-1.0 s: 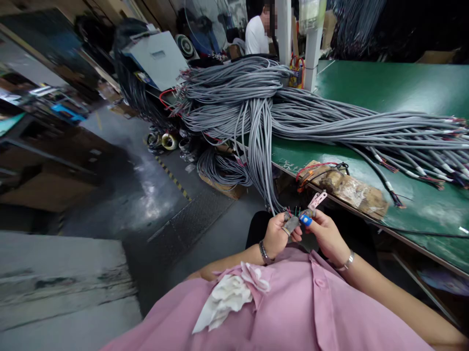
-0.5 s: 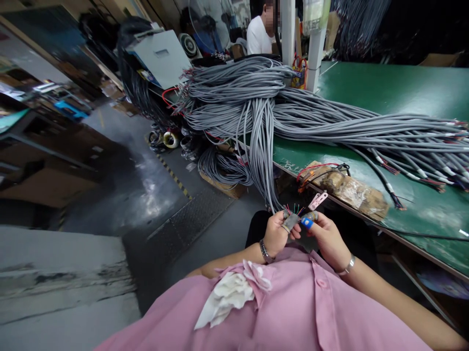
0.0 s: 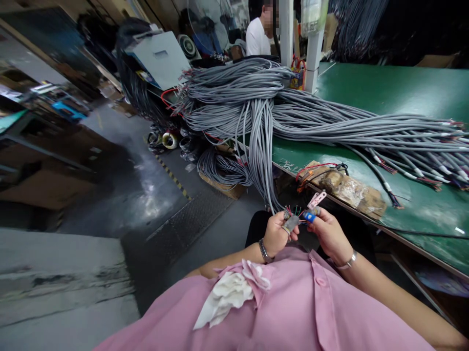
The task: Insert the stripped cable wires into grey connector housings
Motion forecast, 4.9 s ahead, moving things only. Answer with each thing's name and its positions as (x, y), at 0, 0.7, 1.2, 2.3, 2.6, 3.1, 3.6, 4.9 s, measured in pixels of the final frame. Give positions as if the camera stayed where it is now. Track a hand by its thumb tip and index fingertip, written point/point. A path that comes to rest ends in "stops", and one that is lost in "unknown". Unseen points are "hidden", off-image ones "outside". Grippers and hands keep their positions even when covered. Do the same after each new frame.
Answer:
left hand: (298, 217)/(296, 226) (295, 215)/(293, 221) (307, 213)/(304, 219) (305, 214)/(303, 220) (303, 217)/(300, 224) (304, 213)/(301, 219) (306, 215)/(302, 221) (300, 218)/(299, 225)
right hand: (306, 216)/(307, 216) (330, 201)/(316, 207) (326, 193)/(314, 200) (326, 194)/(316, 202) (330, 193)/(313, 202) (328, 197)/(317, 206) (329, 193)/(315, 199) (305, 216)/(308, 219)

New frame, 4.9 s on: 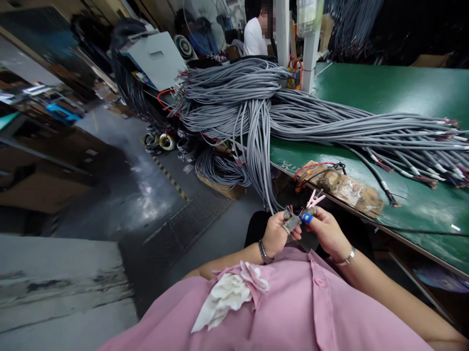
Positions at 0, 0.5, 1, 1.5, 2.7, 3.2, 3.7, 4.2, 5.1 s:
left hand: (298, 218)/(297, 225) (301, 221)/(299, 228) (296, 216)/(294, 223) (308, 215)/(305, 223) (307, 215)/(304, 221) (303, 218)/(301, 222) (301, 210)/(299, 216) (304, 215)/(300, 218) (307, 225)/(303, 229)
right hand: (303, 216)/(306, 219) (299, 213)/(300, 215) (319, 206)/(310, 211) (325, 193)/(313, 202) (324, 193)/(315, 200) (332, 191)/(313, 198) (324, 198)/(319, 204) (323, 194)/(312, 196) (309, 219)/(305, 219)

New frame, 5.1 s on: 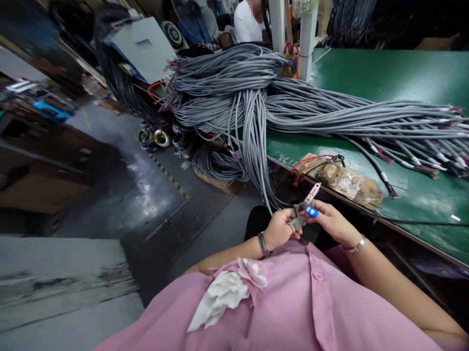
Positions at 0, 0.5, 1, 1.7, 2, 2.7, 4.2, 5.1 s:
left hand: (306, 220)/(302, 224) (303, 218)/(300, 225) (299, 212)/(299, 218) (305, 212)/(302, 219) (299, 212)/(298, 215) (301, 216)/(299, 219) (302, 222)/(298, 228) (304, 211)/(302, 218)
right hand: (307, 214)/(304, 214) (303, 212)/(304, 215) (317, 194)/(309, 200) (327, 185)/(311, 196) (319, 187)/(310, 191) (320, 185)/(311, 191) (300, 213)/(299, 212) (319, 191)/(314, 200)

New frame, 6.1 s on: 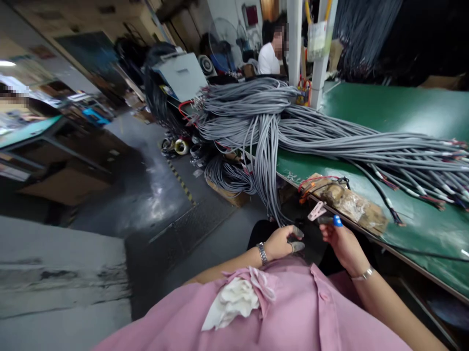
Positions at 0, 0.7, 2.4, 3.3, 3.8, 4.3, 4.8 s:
bunch of grey cables: hidden (314, 146) (325, 197) (296, 199) (286, 233) (285, 237) (265, 221)
left hand: (304, 246)/(303, 238) (307, 151)/(310, 138) (314, 194)/(313, 187) (273, 259)/(282, 223) (292, 266)/(312, 239) (302, 261)/(302, 237) (278, 227)/(285, 232)
right hand: (336, 219)/(324, 224) (378, 217)/(370, 210) (348, 240)/(339, 214) (278, 220)/(279, 229) (279, 261)/(282, 253) (274, 257)/(277, 254) (280, 248)/(278, 240)

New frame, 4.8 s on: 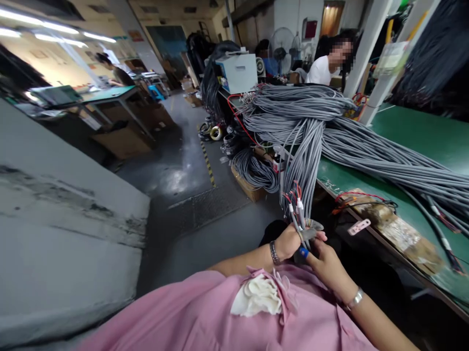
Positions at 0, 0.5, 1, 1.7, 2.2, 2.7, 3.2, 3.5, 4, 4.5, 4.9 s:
bunch of grey cables: (298, 220) (306, 217) (305, 216) (276, 210) (308, 225) (314, 229) (320, 239) (312, 230) (314, 227) (329, 223) (328, 224)
grey cable with stripped wires: hidden hidden hidden (331, 259) (337, 262) (326, 245) (330, 246) (326, 243) (328, 241) (341, 242) (339, 241)
left hand: (316, 229)/(320, 237) (322, 229)/(322, 227) (312, 221)/(315, 222) (275, 226)/(272, 228) (328, 240)/(330, 245) (338, 242)/(333, 252) (338, 256)/(329, 263) (333, 242)/(328, 252) (333, 240)/(326, 250) (347, 242)/(337, 245) (345, 241)/(337, 245)
right hand: (306, 251)/(304, 244) (316, 250)/(317, 234) (319, 254)/(321, 257) (337, 265)/(331, 257) (325, 274)/(324, 277) (322, 266)/(322, 272) (335, 246)/(336, 248) (339, 245)/(341, 250) (344, 249)/(341, 249) (367, 228)/(353, 229) (374, 224)/(351, 228)

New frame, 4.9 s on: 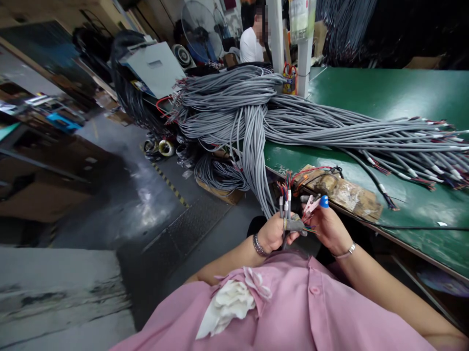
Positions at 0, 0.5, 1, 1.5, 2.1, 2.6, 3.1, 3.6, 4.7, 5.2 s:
bunch of grey cables: (285, 213) (284, 214) (281, 216) (284, 214) (279, 215) (282, 214) (275, 218) (282, 216) (279, 213) (276, 216)

